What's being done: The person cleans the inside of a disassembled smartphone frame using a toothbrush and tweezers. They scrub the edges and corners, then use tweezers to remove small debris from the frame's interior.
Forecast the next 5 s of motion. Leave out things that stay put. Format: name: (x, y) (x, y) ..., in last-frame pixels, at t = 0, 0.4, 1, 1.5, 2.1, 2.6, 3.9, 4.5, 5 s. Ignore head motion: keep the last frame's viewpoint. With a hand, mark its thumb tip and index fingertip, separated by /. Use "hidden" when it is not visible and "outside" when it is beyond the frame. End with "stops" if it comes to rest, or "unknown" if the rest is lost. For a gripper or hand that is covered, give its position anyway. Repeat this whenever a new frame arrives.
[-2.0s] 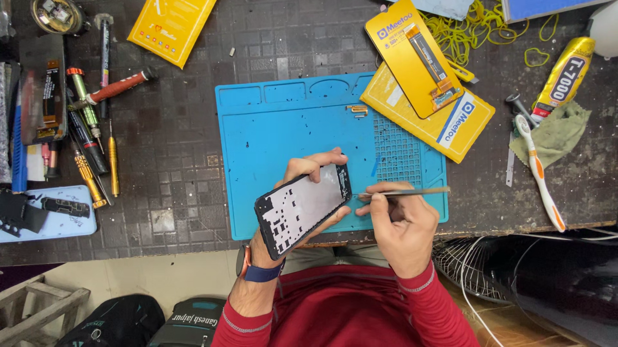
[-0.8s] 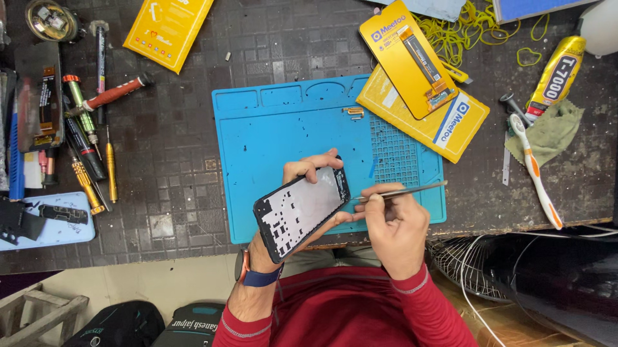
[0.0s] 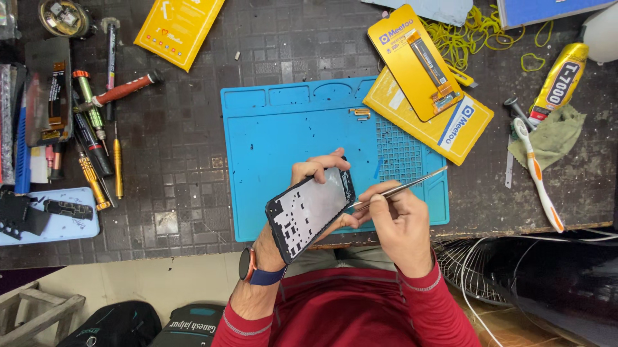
black smartphone frame with silver inner plate: (310, 210) (312, 210) (309, 211) (310, 209) (309, 207) (308, 204) (314, 158) stops
metal tweezers: (399, 188) (400, 188) (397, 186) (398, 184) (400, 189) (396, 176) (410, 191) (405, 198) (388, 219)
left hand: (361, 228)/(323, 182) (361, 228)/(325, 181) (359, 230)/(322, 182) (360, 233)/(324, 180) (359, 235)/(322, 177) (359, 213)/(322, 170) (328, 177)/(320, 171) (326, 170)/(321, 160) (325, 170)/(319, 164)
right hand: (376, 196)/(365, 195) (375, 196)/(365, 196) (373, 195)/(363, 195) (372, 196)/(361, 196) (374, 197)/(365, 196) (368, 182)/(365, 174) (376, 200)/(367, 195) (372, 201)/(374, 194) (362, 212)/(365, 201)

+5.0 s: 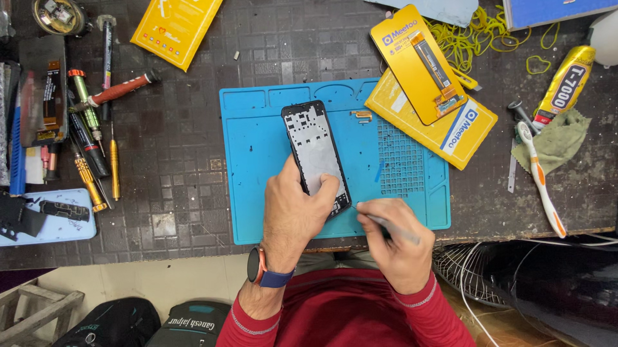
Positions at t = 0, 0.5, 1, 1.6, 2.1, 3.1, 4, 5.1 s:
metal tweezers: (389, 225) (377, 251) (375, 243) (412, 230) (450, 190) (475, 185) (433, 175) (400, 160)
left hand: (325, 174)/(320, 168) (327, 173)/(320, 167) (326, 173)/(320, 167) (327, 170)/(319, 163) (328, 175)/(319, 163) (327, 174)/(319, 164) (335, 176)/(295, 148) (285, 168)/(294, 165)
right hand: (363, 216)/(365, 206) (367, 226)/(356, 215) (364, 217)/(358, 207) (377, 205)/(381, 200) (419, 192)/(421, 187) (427, 191)/(430, 185) (392, 184)/(398, 175) (365, 170)/(368, 162)

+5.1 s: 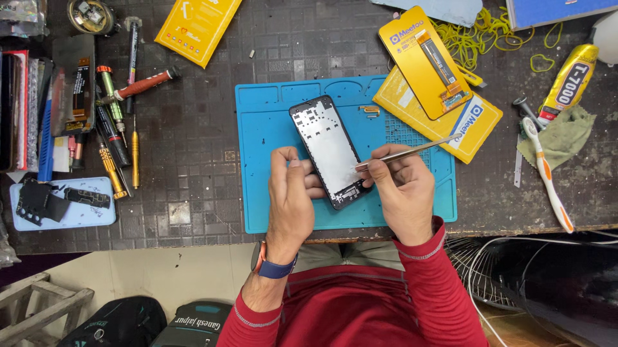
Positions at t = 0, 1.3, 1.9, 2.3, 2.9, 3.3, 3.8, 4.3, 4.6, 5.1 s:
black smartphone frame with silver inner plate: (330, 151) (311, 156) (333, 140) stops
metal tweezers: (408, 152) (459, 182) (441, 174) (432, 180) (400, 190) (402, 192) (410, 195) (349, 205) (359, 190) (355, 220)
left hand: (296, 158)/(304, 157) (327, 160)/(311, 143) (337, 154)/(326, 134) (338, 155)/(324, 135) (339, 154)/(321, 132) (337, 153)/(320, 134) (335, 152)/(315, 143) stops
right hand: (373, 162)/(376, 155) (444, 179)/(436, 174) (412, 172)/(411, 168) (404, 176)/(406, 174) (370, 192)/(369, 190) (376, 192)/(377, 191) (387, 194)/(382, 195) (358, 207)/(350, 193) (357, 194)/(355, 185) (368, 211)/(350, 192)

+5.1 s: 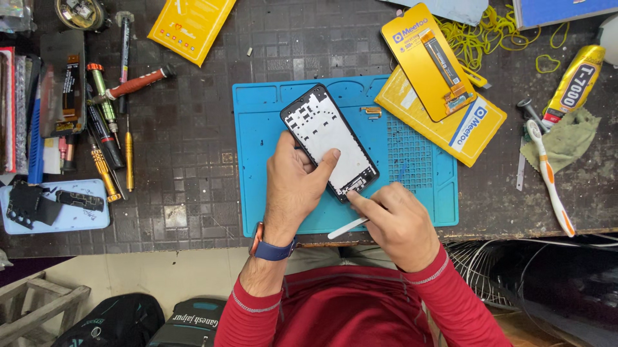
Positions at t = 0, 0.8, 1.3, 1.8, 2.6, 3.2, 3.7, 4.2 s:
black smartphone frame with silver inner plate: (329, 143) (330, 143) (353, 165) (353, 165) (343, 169) stops
metal tweezers: (355, 223) (377, 197) (432, 203) (418, 188) (396, 241) (390, 235) (385, 239) (392, 243)
left hand: (335, 151)/(314, 141) (336, 150)/(317, 141) (350, 163)/(346, 152) (352, 165)/(350, 154) (344, 162)/(329, 168) (346, 161)/(340, 155) (347, 160)/(341, 153) (348, 159)/(342, 151)
right hand: (368, 213)/(350, 194) (380, 202)/(382, 190) (408, 203)/(418, 193) (396, 191)/(406, 183) (378, 216)/(389, 222) (374, 213)/(385, 218) (372, 210)/(377, 217) (375, 213)/(383, 227)

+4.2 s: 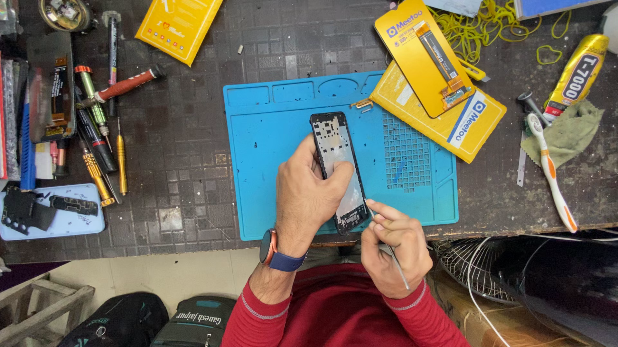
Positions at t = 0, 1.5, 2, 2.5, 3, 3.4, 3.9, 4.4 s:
metal tweezers: (388, 247) (383, 236) (378, 235) (382, 248) (389, 242) (389, 247) (400, 236) (400, 247)
right hand: (370, 216)/(379, 230) (369, 212)/(377, 224) (368, 212)/(372, 222) (371, 220)/(376, 232) (373, 218)/(381, 228) (372, 222)/(380, 234) (377, 220)/(390, 225) (379, 228)/(396, 231)

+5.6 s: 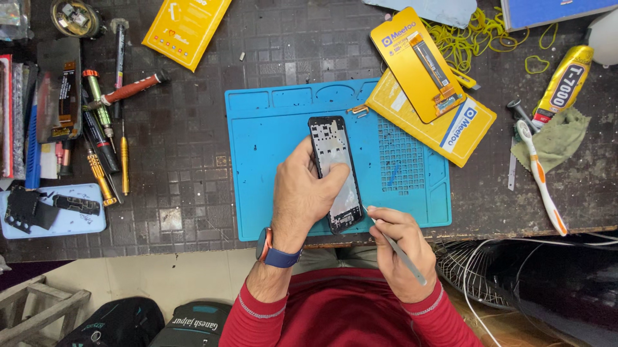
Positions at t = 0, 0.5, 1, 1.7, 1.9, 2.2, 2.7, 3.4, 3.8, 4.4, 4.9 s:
metal tweezers: (395, 247) (397, 245) (396, 227) (396, 216) (399, 227) (398, 218) (401, 212) (401, 207) stops
left hand: (340, 162)/(335, 151) (339, 165)/(334, 155) (337, 164)/(331, 152) (338, 166)/(327, 159) (337, 166)/(326, 157) (336, 167)/(324, 159) (337, 167)/(325, 163) (337, 169)/(324, 167) (337, 169)/(322, 168) (336, 167)/(324, 162) (335, 167)/(325, 161)
right hand: (372, 225)/(383, 223) (375, 226)/(379, 220) (376, 214)/(377, 209) (375, 207)/(377, 202) (377, 212)/(378, 207) (378, 207)/(379, 202) (377, 201)/(377, 195) (376, 202)/(375, 196) (375, 195)/(377, 189) (374, 202)/(375, 196) (371, 206)/(376, 201)

